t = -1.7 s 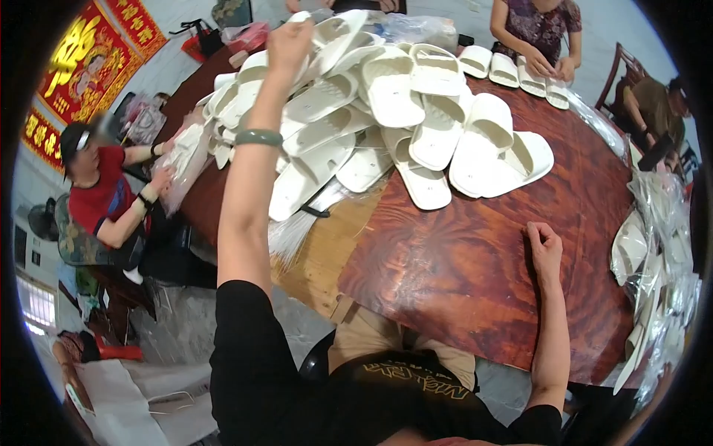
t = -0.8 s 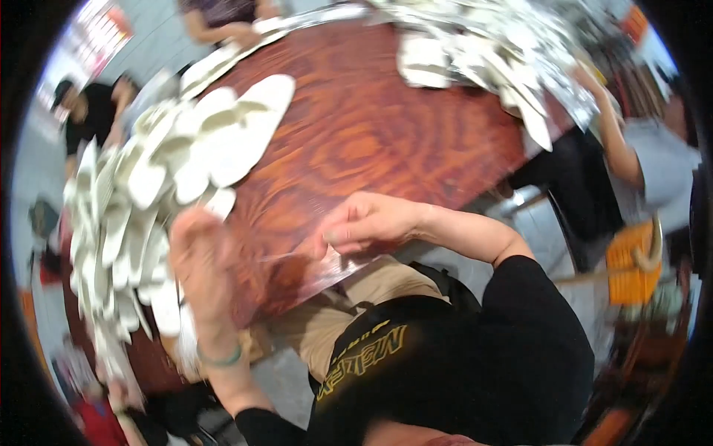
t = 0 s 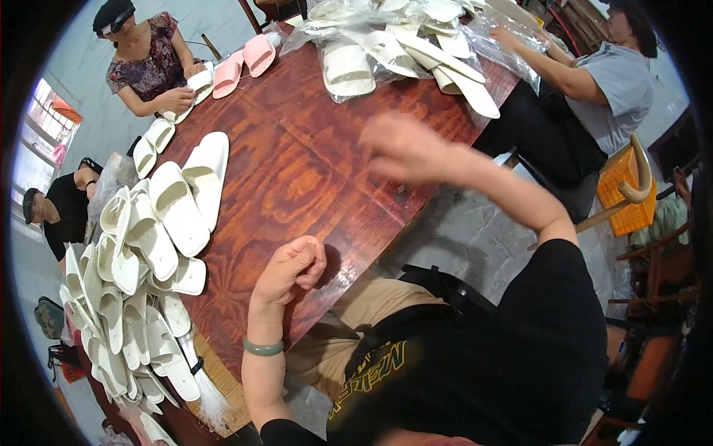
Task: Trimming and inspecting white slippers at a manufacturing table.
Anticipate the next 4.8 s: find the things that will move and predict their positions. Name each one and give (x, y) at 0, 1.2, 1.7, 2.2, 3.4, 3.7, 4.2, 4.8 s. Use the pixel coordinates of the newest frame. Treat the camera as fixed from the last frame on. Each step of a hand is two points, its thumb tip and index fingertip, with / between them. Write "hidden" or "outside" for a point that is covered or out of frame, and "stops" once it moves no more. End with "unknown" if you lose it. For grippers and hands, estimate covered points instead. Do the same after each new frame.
pair of white slippers: (455, 72) (476, 86) (494, 47) (494, 47) (494, 47) (494, 47) (494, 47) hidden
left hand: (313, 247)/(317, 259) (306, 246)/(309, 257) (305, 242)/(310, 255) (304, 242)/(310, 254) (311, 239)/(322, 251) (310, 241)/(320, 251) (309, 239)/(320, 250) (314, 235)/(325, 244)
right hand: (380, 160)/(372, 139) (484, 85)/(483, 85) (401, 149)/(396, 136) (373, 157)/(367, 146) (377, 153)/(370, 142) (378, 154)/(370, 143) (378, 153)/(370, 142) (369, 149)/(348, 130)

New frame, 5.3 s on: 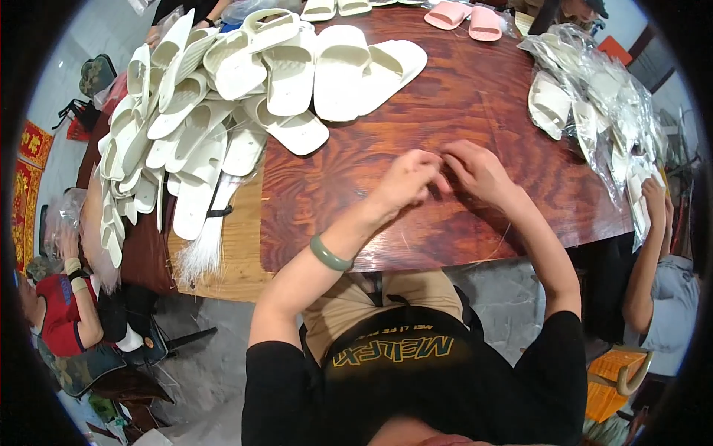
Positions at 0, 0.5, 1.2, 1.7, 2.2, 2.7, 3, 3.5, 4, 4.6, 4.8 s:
white slipper, left foot: (340, 72) (335, 61) (383, 195) (386, 199) (359, 211) (379, 209) (376, 214) (372, 200) (355, 188) stops
white slipper, right foot: (390, 69) (386, 73) (411, 158) (443, 211) (438, 205) stops
thin clear plastic tie: hidden hidden hidden hidden (383, 201) (400, 199) (400, 199) hidden hidden hidden hidden
left hand: (436, 168)/(443, 171) (338, 83)/(333, 84) (384, 180)/(377, 181) (388, 196)/(382, 198) (382, 204)/(380, 203) (394, 200)/(392, 198) (382, 209)/(385, 201) (373, 178)/(382, 177) (376, 146)/(378, 151) unknown
right hand: (449, 160)/(446, 152) (374, 77)/(395, 54) (422, 144)/(411, 105) (444, 191)/(426, 146) (475, 292)/(462, 280) (360, 253)/(340, 227) (346, 154)/(334, 135) (381, 136)/(374, 137) (384, 137)/(377, 139) (384, 136)/(377, 137) (384, 132)/(380, 134)

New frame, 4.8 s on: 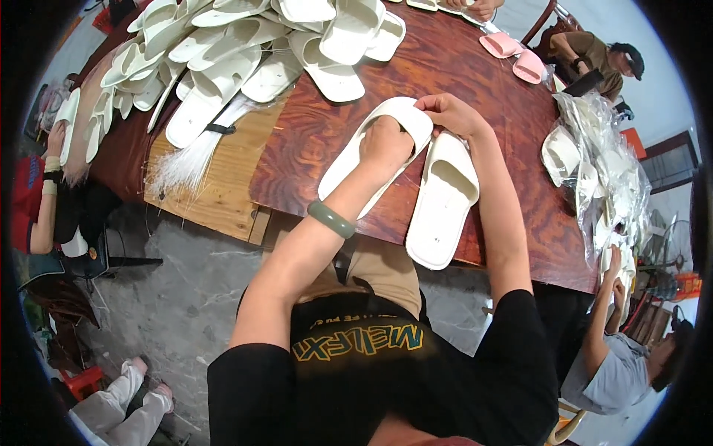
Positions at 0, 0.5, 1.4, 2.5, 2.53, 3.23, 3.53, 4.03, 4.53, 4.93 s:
white slipper, left foot: (377, 151) (392, 144) (353, 181) stops
thin clear plastic tie: hidden (422, 99) (421, 128) (442, 209) (442, 210) (422, 189) (409, 193) (409, 175) (431, 100) (442, 93)
left hand: (418, 127)/(404, 122) (407, 114)/(388, 113) (432, 107)/(435, 106) (458, 132)/(448, 134) (455, 133)/(446, 135) (455, 140)/(450, 144) (453, 139)/(447, 143) (452, 137)/(448, 139) (436, 89)/(438, 89) (428, 82)/(429, 86)
right hand: (417, 115)/(411, 116) (442, 92)/(438, 92) (404, 176)/(402, 171) (453, 225)/(454, 233) (452, 222)/(453, 230) (453, 203)/(455, 209) (450, 189)/(453, 195) (444, 186)/(447, 188) (436, 108)/(435, 102) (453, 105)/(448, 102)

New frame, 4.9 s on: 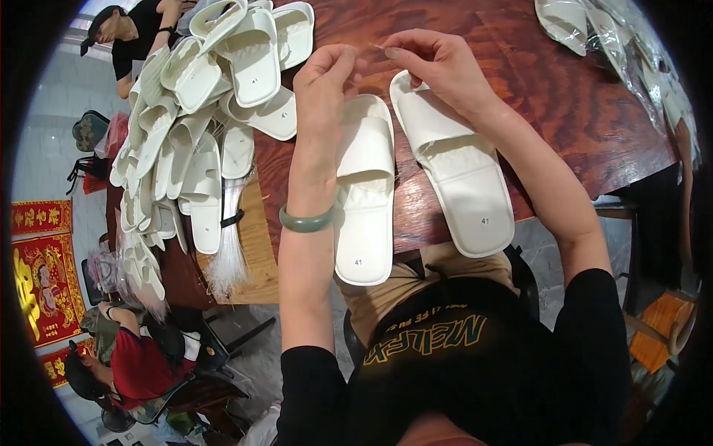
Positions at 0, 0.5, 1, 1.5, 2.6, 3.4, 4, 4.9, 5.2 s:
left hand: (349, 50)/(355, 52) (362, 55)/(374, 58) (367, 57)/(377, 58) (368, 58)/(377, 59) (368, 60)/(377, 61) (370, 59)/(378, 59) (372, 60)/(379, 61) (371, 60)/(378, 59) (341, 42)/(351, 44)

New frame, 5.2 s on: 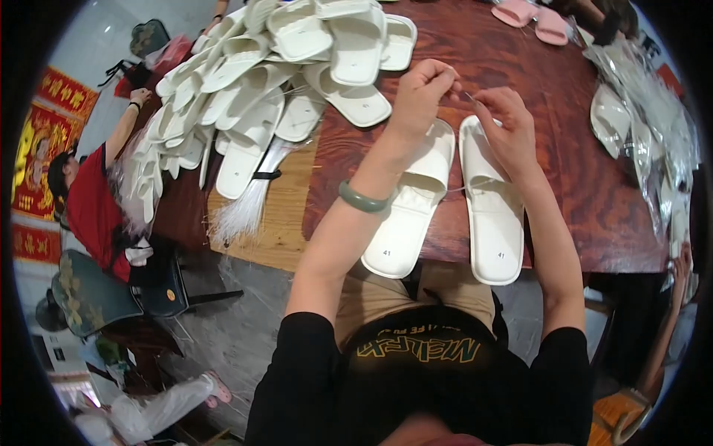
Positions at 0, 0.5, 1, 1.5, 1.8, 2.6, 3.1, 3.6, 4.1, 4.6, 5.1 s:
white slipper, left foot: (412, 201) (412, 201) (437, 175) (437, 173) (430, 172) (186, 105) (167, 114) (211, 153) stops
white slipper, right foot: (491, 201) (491, 201) (498, 197) (487, 211) (487, 192) (211, 59) (198, 86) hidden hidden hidden hidden
white slipper, left foot: (299, 31) (299, 31) (299, 31) (327, 25) outside (530, 139) (525, 136) (481, 153) (447, 167) stops
white slipper, right foot: hidden hidden hidden hidden outside (560, 105) (551, 100) (538, 141) (512, 153) (511, 174) (511, 174)
thin clear plastic tie: hidden hidden hidden hidden hidden hidden hidden (300, 88) (454, 152) (448, 158) (455, 202)
left hand: (452, 72)/(458, 78) (469, 224)/(430, 204) (488, 185)/(466, 188) (473, 187)/(463, 187) (470, 175)/(455, 179) (178, 57)/(183, 78) (175, 88)/(178, 98) (322, 129)/(338, 133) (454, 151)/(459, 162) (450, 171)/(461, 175) (439, 195)/(451, 200)
right hand: (479, 105)/(479, 99) (480, 107)/(478, 104) (325, 5)/outside outside outside (551, 128)/(551, 108) (542, 117)/(546, 115) (505, 132)/(510, 135) (467, 150)/(477, 149) (458, 174)/(449, 162) (477, 258)/(468, 252)

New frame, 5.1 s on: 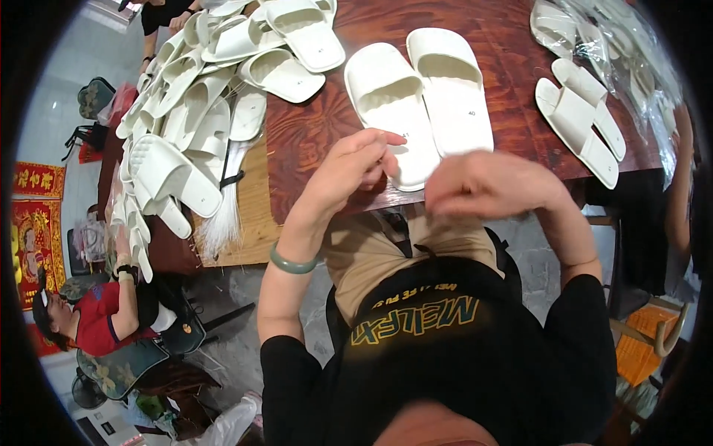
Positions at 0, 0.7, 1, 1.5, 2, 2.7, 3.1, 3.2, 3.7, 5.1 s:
white slipper, left foot: (390, 111) (378, 136) (381, 137) (377, 135) (372, 136) (371, 144) stops
white slipper, right foot: (451, 91) (451, 91) (451, 91) (451, 91) (451, 91) (451, 91) (451, 91) (451, 91) (451, 91) (464, 113)
thin clear plastic tie: (405, 140) (369, 118) (369, 115) hidden hidden (372, 51) (381, 57) (415, 124) (425, 123) (431, 48)
left hand: (388, 139)/(404, 142) (370, 120)/(371, 122) (376, 114)/(390, 108) (368, 110)/(377, 108) (366, 101)/(373, 103) (363, 57)/(362, 51) (378, 66)/(383, 68) (380, 66)/(385, 67) (378, 64)/(383, 66) (442, 49)/(443, 53)
right hand: (445, 189)/(435, 187) (407, 80)/(410, 82) (402, 91)/(385, 87) (393, 87)/(384, 85) (387, 85)/(386, 82) (389, 49)/(388, 50) (404, 128)/(382, 118) (411, 200)/(400, 177) (436, 213)/(426, 201) (465, 97)/(466, 90)

